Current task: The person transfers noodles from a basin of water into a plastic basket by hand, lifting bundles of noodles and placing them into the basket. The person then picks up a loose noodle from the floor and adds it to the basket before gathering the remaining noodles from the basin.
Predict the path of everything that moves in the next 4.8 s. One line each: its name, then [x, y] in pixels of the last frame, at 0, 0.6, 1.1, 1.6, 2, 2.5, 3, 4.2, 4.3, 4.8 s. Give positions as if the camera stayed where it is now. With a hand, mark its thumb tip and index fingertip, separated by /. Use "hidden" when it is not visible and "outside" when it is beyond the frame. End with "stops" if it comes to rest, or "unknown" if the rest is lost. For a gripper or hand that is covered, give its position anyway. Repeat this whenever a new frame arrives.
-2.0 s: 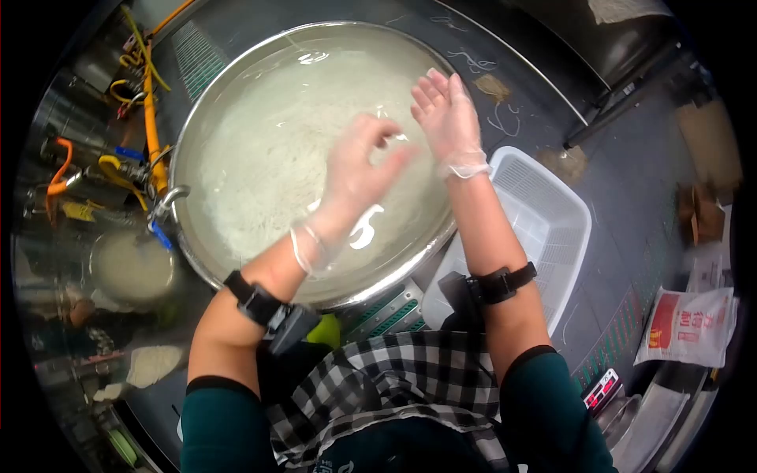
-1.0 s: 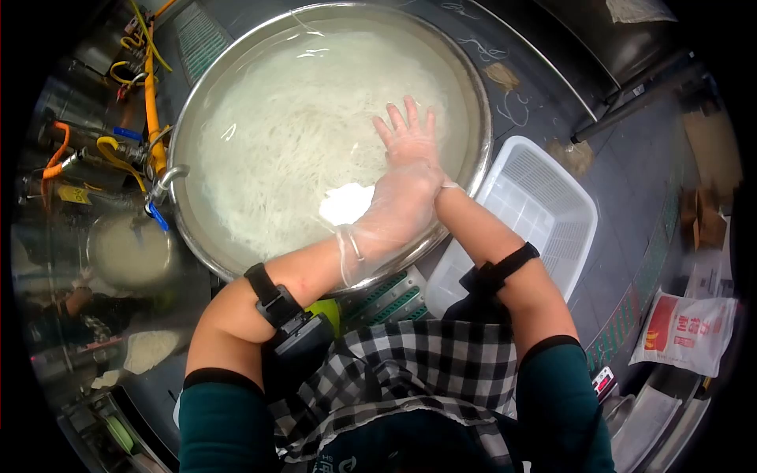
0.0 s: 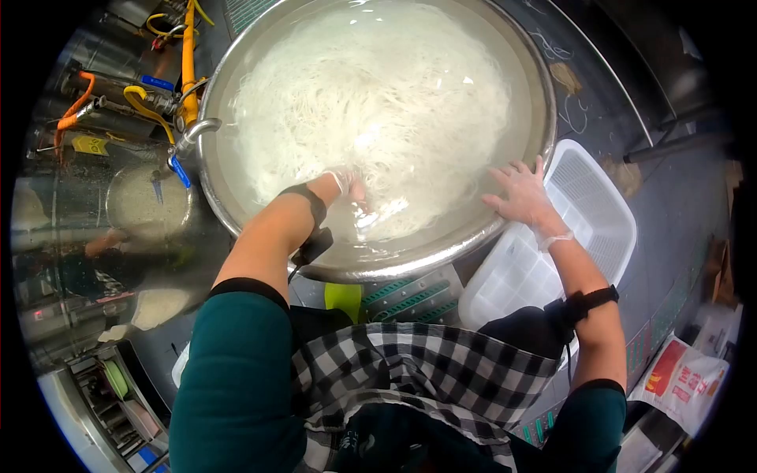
white plastic basket: [556, 242] [556, 242] [556, 242] [556, 242] [556, 242] [556, 242] [556, 242] [556, 242] [556, 242] [545, 228]
bundle of white noodles: [367, 160] [403, 149] [473, 113] [511, 96] [565, 118] [630, 228] [554, 224] [618, 225] [603, 225] [551, 233]
left hand: [364, 205]/[361, 196] [444, 123]/[453, 111] [371, 117]/[371, 68] [438, 167]/[432, 160] outside [588, 270]/[589, 253] [486, 209]/[505, 154] [680, 215]/[689, 206] [653, 210]/[655, 197] [466, 214]/[489, 159]
right hand: [487, 195]/[495, 168] [410, 153]/[402, 105] unknown

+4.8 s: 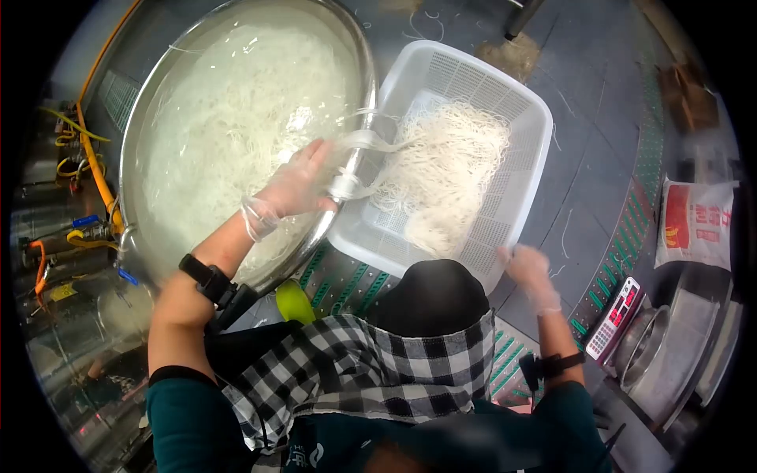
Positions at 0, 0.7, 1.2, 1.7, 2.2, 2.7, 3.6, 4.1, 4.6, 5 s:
bundle of white noodles: [440, 171] [363, 148] [336, 143] [244, 81] [430, 26] [428, 159] [453, 93] [441, 26] [397, 152] [392, 143]
left hand: [332, 201]/[330, 136] [311, 181]/[307, 146] [248, 167]/[255, 140] [230, 111]/[227, 49] [286, 150]/[293, 143] [397, 191]/[410, 146] [322, 171]/[325, 154] [246, 67]/[288, 33] [325, 206]/[341, 144] [371, 166]/[379, 142]
right hand: [499, 242]/[509, 245] [415, 135]/[409, 149] [439, 122]/[433, 133] [221, 29]/[227, 25] unknown

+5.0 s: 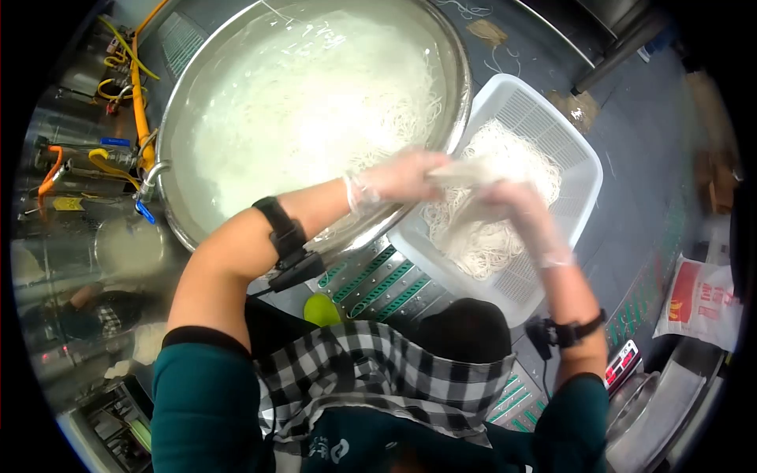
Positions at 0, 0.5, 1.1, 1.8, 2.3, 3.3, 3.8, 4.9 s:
bundle of white noodles: [467, 180] [505, 166] [438, 149] [518, 98] [419, 158] [473, 154] [515, 163] [438, 187]
left hand: [438, 193]/[449, 172] [334, 168]/[339, 165] [571, 138]/[563, 37] [182, 19]/[193, 2] [229, 68]/[247, 40] [402, 190]/[412, 169] [331, 208]/[338, 202] [397, 212]/[420, 149]

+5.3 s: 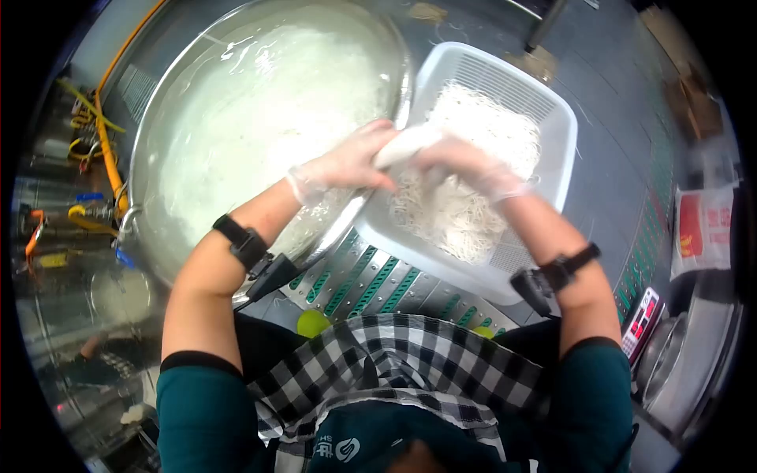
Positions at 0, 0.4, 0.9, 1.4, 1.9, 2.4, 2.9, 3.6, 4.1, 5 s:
bundle of white noodles: [412, 144] [506, 69] [520, 38] [403, 161] [489, 59] [520, 57] [464, 171] [380, 163] [444, 81] outside
left hand: [389, 178]/[405, 135] [309, 130]/[309, 119] outside [355, 195]/[366, 132] [370, 151]/[372, 134] [490, 96]/[483, 62] [362, 174]/[367, 144] [364, 174]/[352, 115] [337, 190]/[348, 171] [370, 128]/[377, 95]
right hand: [415, 159]/[411, 154] [647, 80]/[646, 54] [628, 57]/[620, 54] [413, 117]/[412, 123] [556, 50]/[546, 34] [617, 35]/[607, 32] [596, 116]/[580, 126] [388, 167]/[384, 178] [489, 6]/[471, 18] unknown

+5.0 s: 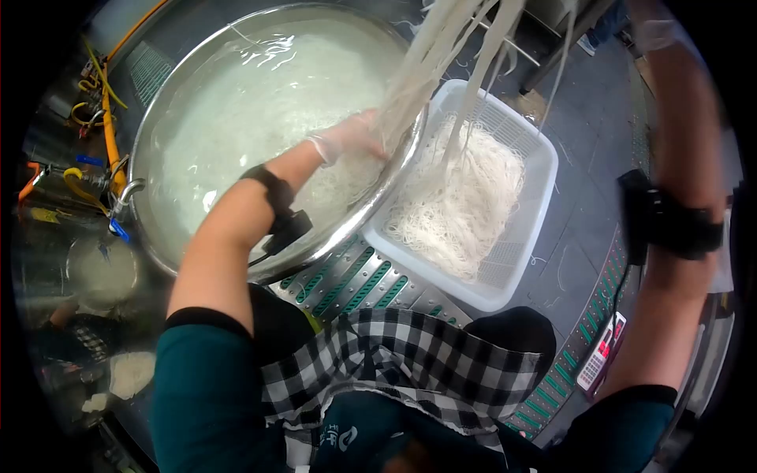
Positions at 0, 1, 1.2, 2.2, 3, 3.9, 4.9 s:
bundle of white noodles: [438, 59] [478, 186] [453, 202] [455, 141] [475, 164] [468, 118] [492, 137]
left hand: [381, 150]/[390, 123] [433, 203]/[447, 180] [381, 213]/[396, 180] [317, 215]/[320, 207] [494, 151]/[503, 124] [373, 163]/[377, 156] [459, 149]/[455, 138]

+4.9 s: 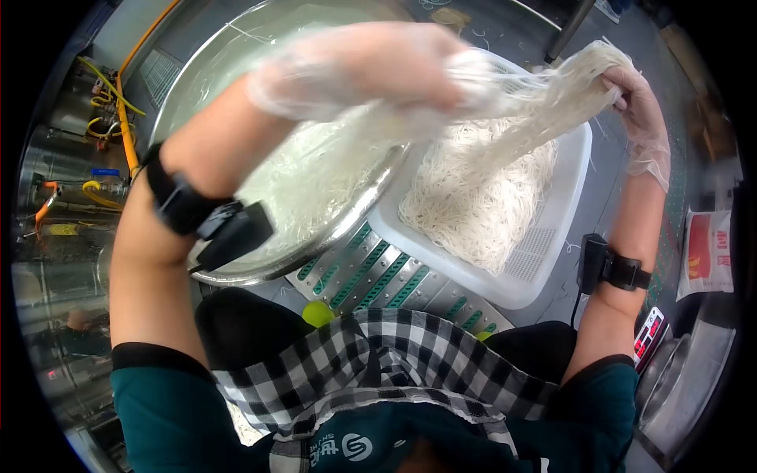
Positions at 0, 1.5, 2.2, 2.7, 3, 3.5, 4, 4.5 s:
bundle of white noodles: [509, 95] [472, 113] [466, 156] [415, 161] [479, 70] [473, 88] [428, 53] [452, 148]
left hand: [454, 107]/[452, 95] [325, 217]/[322, 214] [425, 151]/[447, 95] [402, 160]/[411, 119] [351, 129]/[356, 128] [344, 128]/[340, 121] [360, 52]/[379, 43] [396, 163]/[428, 97]
right hand: [603, 58]/[598, 60] [537, 73]/[541, 78] [507, 111]/[506, 96] [404, 175]/[405, 177] [572, 48]/[565, 46] [575, 67]/[573, 68] [565, 73]/[566, 79] [497, 100]/[494, 92]

